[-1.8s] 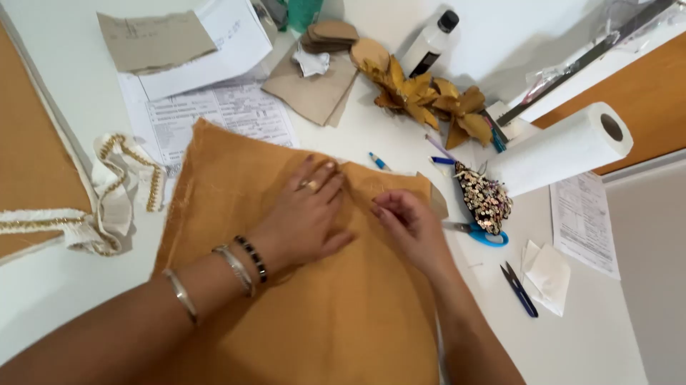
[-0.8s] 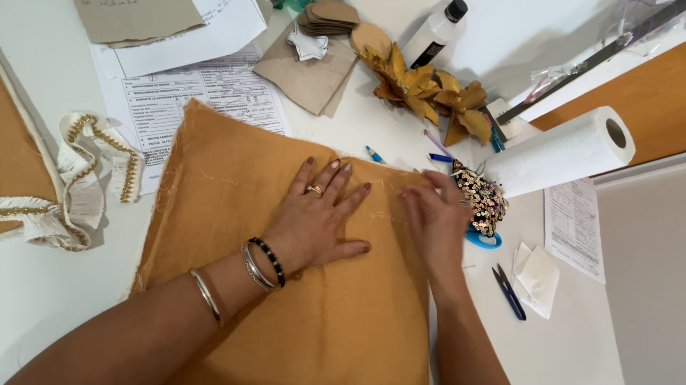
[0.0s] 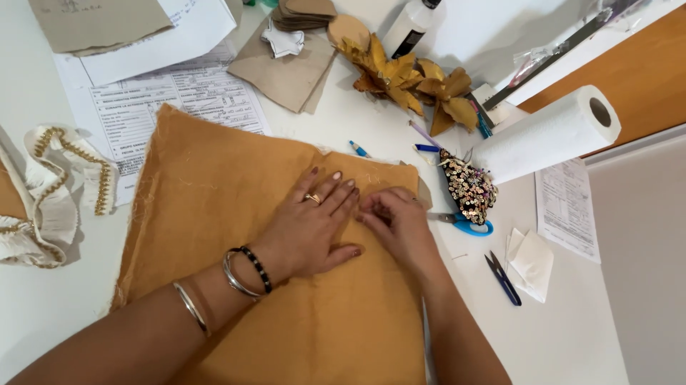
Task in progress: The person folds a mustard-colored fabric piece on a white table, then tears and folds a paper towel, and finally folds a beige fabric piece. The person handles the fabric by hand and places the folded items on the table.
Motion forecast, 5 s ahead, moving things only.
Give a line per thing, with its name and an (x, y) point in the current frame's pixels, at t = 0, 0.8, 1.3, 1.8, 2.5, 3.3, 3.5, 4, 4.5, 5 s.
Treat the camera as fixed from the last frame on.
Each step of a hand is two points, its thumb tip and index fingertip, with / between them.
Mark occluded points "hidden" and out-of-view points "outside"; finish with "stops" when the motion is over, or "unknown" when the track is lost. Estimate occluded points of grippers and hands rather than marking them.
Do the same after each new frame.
left hand: (359, 254)/(353, 196) (362, 257)/(370, 234) (363, 255)/(378, 230) (360, 255)/(375, 230) (360, 255)/(377, 230) (360, 255)/(376, 230) (359, 255)/(377, 229) (361, 257)/(378, 231) (364, 255)/(377, 231) (357, 263)/(349, 270)
right hand: (361, 217)/(364, 207) (363, 212)/(366, 210) (379, 220)/(381, 209) (410, 197)/(414, 190) (410, 202)/(410, 194) (395, 220)/(401, 217) (424, 188)/(433, 207) (403, 240)/(404, 229) (453, 219)/(448, 208) (430, 187)/(411, 170)

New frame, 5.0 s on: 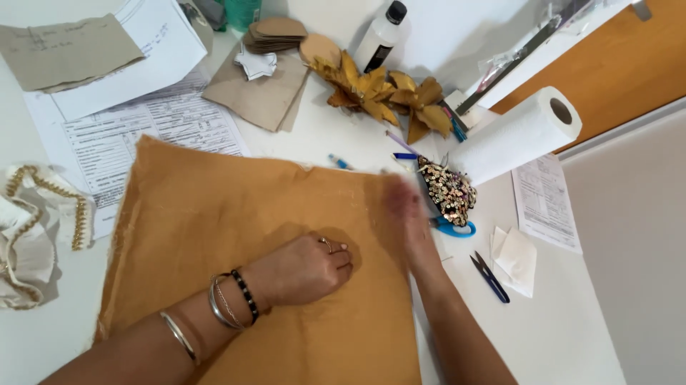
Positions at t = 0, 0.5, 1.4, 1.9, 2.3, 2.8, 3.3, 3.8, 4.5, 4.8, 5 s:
right hand: (410, 191)/(392, 175) (424, 196)/(375, 195) (391, 206)/(394, 191) (420, 186)/(357, 179) (406, 192)/(382, 163) (383, 195)/(381, 170) (378, 205)/(352, 213) (373, 204)/(365, 196) (388, 189)/(396, 206) (354, 225)/(363, 210) (360, 221)/(366, 206)

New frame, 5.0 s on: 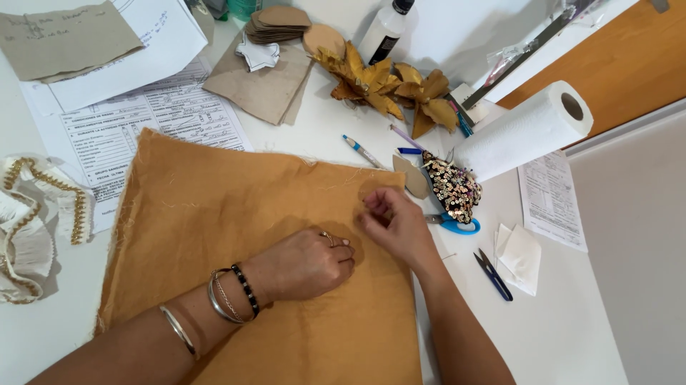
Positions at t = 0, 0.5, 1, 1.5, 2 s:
right hand: (362, 220)/(368, 205) (359, 221)/(367, 202) (402, 189)/(376, 193) (437, 193)/(386, 180) (438, 191)/(387, 172)

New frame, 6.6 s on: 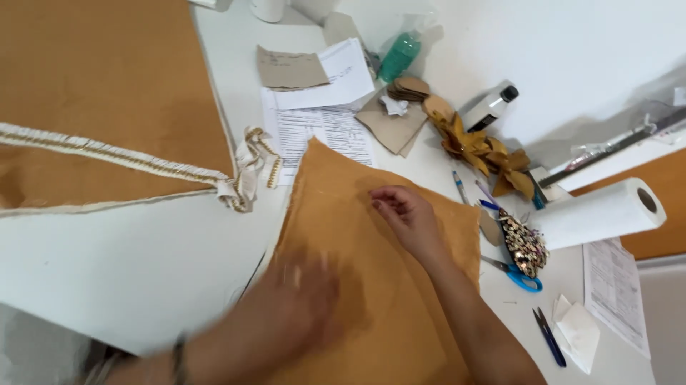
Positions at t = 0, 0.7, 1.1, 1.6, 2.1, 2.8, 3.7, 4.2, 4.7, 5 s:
mustard fabric piece: (373, 289) (359, 265) (358, 265) (352, 260) (353, 263) (353, 259) (352, 258) stops
left hand: (337, 324)/(339, 277) (309, 222)/(289, 170) (306, 221)/(289, 168) (300, 205)/(295, 167) (300, 207)/(293, 167) (300, 205)/(293, 167) (296, 211)/(292, 167) (295, 213)/(291, 160) (295, 213)/(285, 159) (293, 213)/(288, 174)
right hand: (377, 205)/(373, 195) (330, 202)/(332, 193) (360, 167)/(362, 169) (325, 184)/(321, 180) (343, 168)/(344, 169) (326, 197)/(329, 191) (295, 188)/(297, 183) (296, 185)/(297, 176) (346, 125)/(336, 143) (315, 167)/(315, 162)

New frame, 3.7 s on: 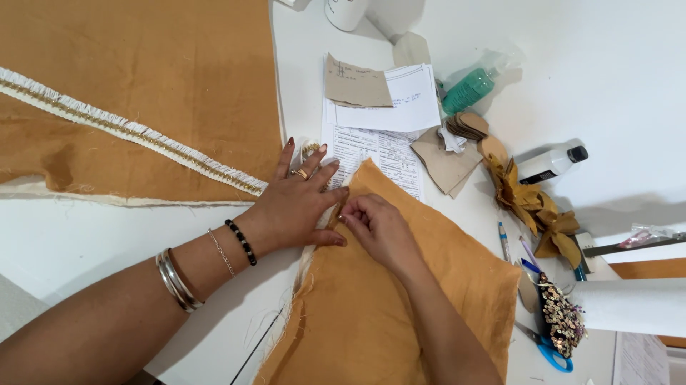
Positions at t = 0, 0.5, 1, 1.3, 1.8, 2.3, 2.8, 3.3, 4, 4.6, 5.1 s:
left hand: (343, 242)/(346, 191) (342, 244)/(348, 185) (343, 244)/(342, 183) (340, 244)/(342, 199) (340, 243)/(340, 207) stops
right hand: (346, 215)/(348, 210) (347, 212)/(350, 203) (414, 160)/(397, 176) (371, 197)/(371, 190) (429, 175)/(417, 186) (417, 192)/(420, 189) (474, 173)/(439, 155) (482, 184)/(435, 159) (415, 200)/(409, 204) (406, 208)/(410, 204) (433, 218)/(433, 212)

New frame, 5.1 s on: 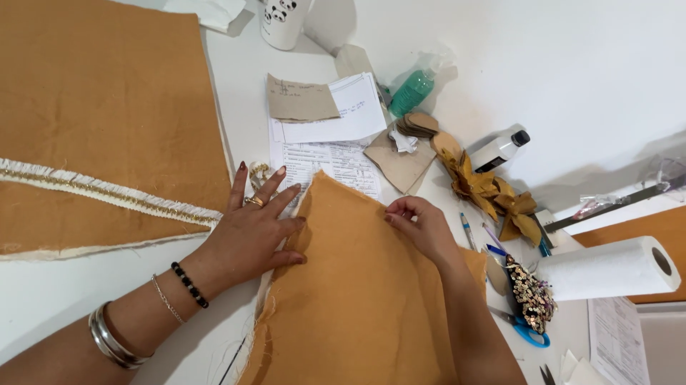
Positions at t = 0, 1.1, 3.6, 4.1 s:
mustard fabric piece: (360, 302) (371, 322) (372, 343) (371, 356)
left hand: (301, 261)/(300, 225) (304, 261)/(302, 226) outside outside
right hand: (391, 219)/(391, 213) (460, 259)/(464, 236) (529, 309)/(527, 299) (396, 273)/(393, 273)

